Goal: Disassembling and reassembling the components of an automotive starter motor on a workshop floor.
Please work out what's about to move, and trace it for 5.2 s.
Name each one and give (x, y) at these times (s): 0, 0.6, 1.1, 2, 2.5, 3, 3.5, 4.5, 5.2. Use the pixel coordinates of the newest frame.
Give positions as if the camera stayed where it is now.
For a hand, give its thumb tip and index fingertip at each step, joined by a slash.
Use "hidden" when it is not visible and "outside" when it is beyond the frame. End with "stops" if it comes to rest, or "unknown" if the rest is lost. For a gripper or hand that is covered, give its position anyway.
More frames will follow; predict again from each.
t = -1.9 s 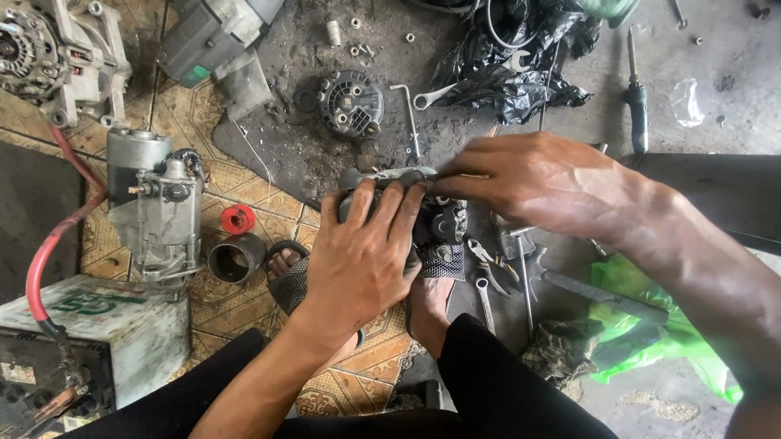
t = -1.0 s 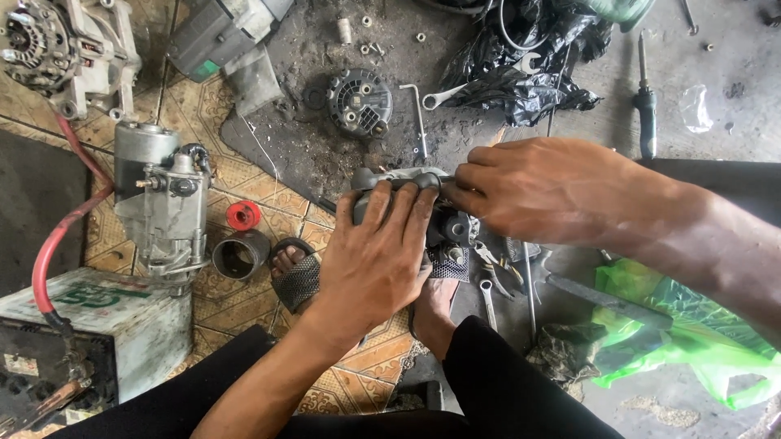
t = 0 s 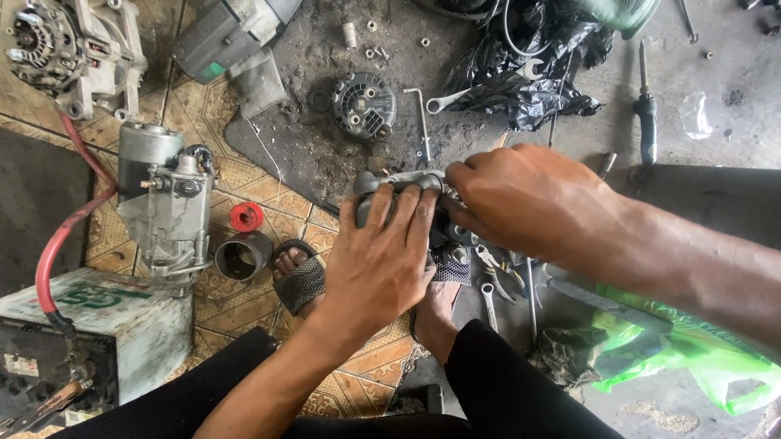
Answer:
right hand: (458, 207)/(480, 188) (457, 195)/(506, 201) (456, 202)/(504, 202) (468, 210)/(451, 183) (459, 204)/(481, 180) (468, 218)/(460, 170) (487, 204)/(437, 173) (501, 203)/(480, 174) (501, 201)/(468, 182)

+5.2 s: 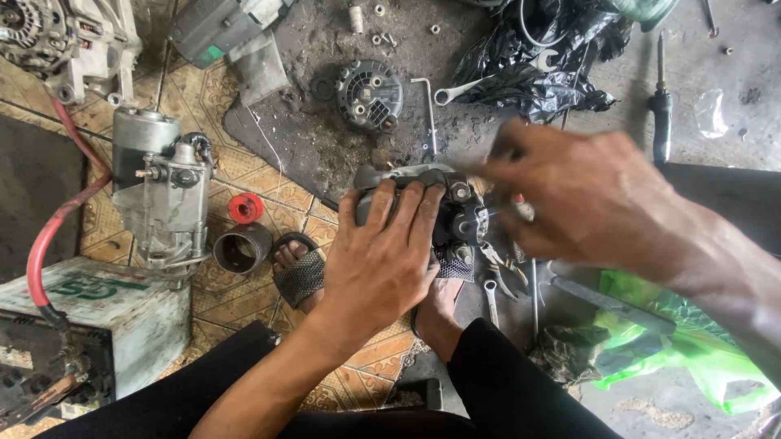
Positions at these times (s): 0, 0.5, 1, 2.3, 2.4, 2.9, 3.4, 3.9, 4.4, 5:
grey starter motor with black solenoid: (414, 212) (413, 215) (423, 218) (445, 206) (440, 208) (485, 233) (441, 245) (427, 253) (439, 259) (438, 244)
large silver combination wrench: (493, 79) (493, 79) (493, 79) (491, 80) (487, 86) (508, 118) (539, 163) (589, 235) (554, 188) (530, 262)
terminal hex nut: (460, 191) (460, 191) (460, 191) (460, 191) (460, 191) (460, 191) (460, 191) (460, 191) (460, 191) (477, 204)
left hand: (426, 241)/(431, 182) (426, 239)/(432, 184) (438, 234)/(445, 193) (457, 229)/(469, 182) (451, 222)/(465, 177) (496, 243)/(528, 203) (478, 223)/(481, 178) (449, 231)/(459, 223) (448, 242)/(458, 234) (463, 215)/(453, 207)
right hand: (508, 198)/(474, 178) (519, 200)/(486, 186) (511, 210)/(479, 195) (474, 95)/(469, 83) (474, 100)/(463, 81) (580, 31)/(604, 8) outside (555, 268)/(547, 238) (511, 219)/(507, 202) (492, 256)/(497, 251)

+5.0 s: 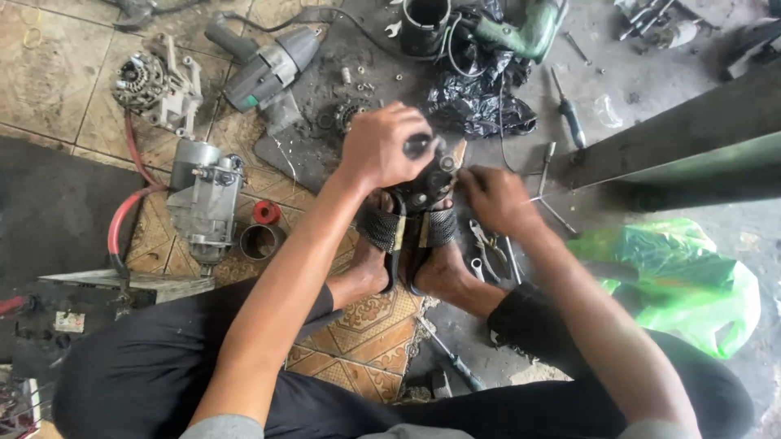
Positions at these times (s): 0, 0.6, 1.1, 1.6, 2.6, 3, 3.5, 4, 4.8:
large silver combination wrench: (491, 191) (498, 184) (530, 156) (471, 88) (521, 149) (510, 146) (511, 145) (511, 149) (498, 161)
terminal hex nut: (447, 163) (456, 160) (458, 161) (461, 161) hidden hidden (469, 164) stops
left hand: (433, 140)/(426, 137) (441, 135)/(436, 134) (439, 135)/(436, 133) (437, 131)/(432, 125) (445, 136)/(442, 132) (441, 134)/(441, 131) (441, 134)/(439, 133) (440, 132)/(440, 131) (435, 134)/(434, 134)
right hand: (459, 176)/(466, 186) (461, 165)/(472, 192) (494, 141)/(508, 168) (455, 145)/(451, 127) (488, 163)/(490, 152) (478, 165)/(465, 151) (476, 164)/(467, 151) (474, 165)/(463, 152) (481, 171)/(457, 151)

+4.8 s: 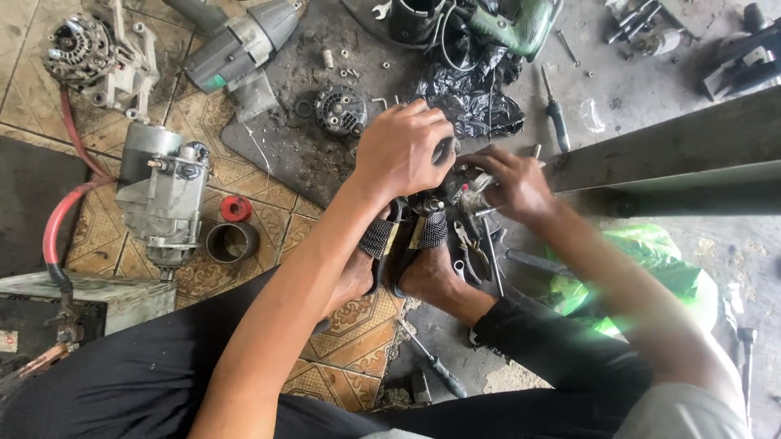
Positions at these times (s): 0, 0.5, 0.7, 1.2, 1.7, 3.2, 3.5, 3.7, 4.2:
large silver combination wrench: (506, 169) (529, 130) (517, 130) (518, 139) (528, 155) (552, 166) (540, 132) (516, 121) (491, 96)
left hand: (448, 141)/(444, 140) (454, 141)/(444, 139) (455, 140)/(445, 136) (445, 137)/(439, 134) (438, 187)/(460, 146) (435, 170)/(455, 122) (448, 166)/(458, 112) (446, 168)/(453, 111) (434, 178)/(447, 118)
right hand: (488, 180)/(465, 157) (483, 145)/(496, 151) (471, 142)/(480, 140) (468, 146)/(483, 156) (491, 172)/(511, 169) (535, 171)/(543, 177) (499, 133)/(527, 138) (472, 148)/(498, 135) (470, 155)/(474, 118)

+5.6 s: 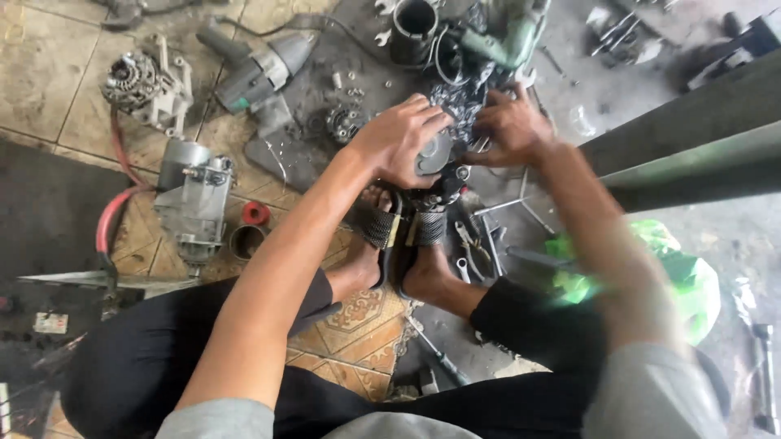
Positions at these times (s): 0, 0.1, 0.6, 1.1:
grey starter motor with black solenoid: (434, 161) (436, 157) (419, 147) (410, 166)
large silver combination wrench: (495, 124) (512, 117) (566, 142) (454, 134)
left hand: (439, 171)/(452, 116) (445, 172)/(451, 121) (429, 155)/(420, 100) (417, 166)/(393, 116)
right hand: (469, 151)/(490, 141) (480, 125)/(492, 135) (576, 147)/(587, 148) (443, 138)/(442, 127)

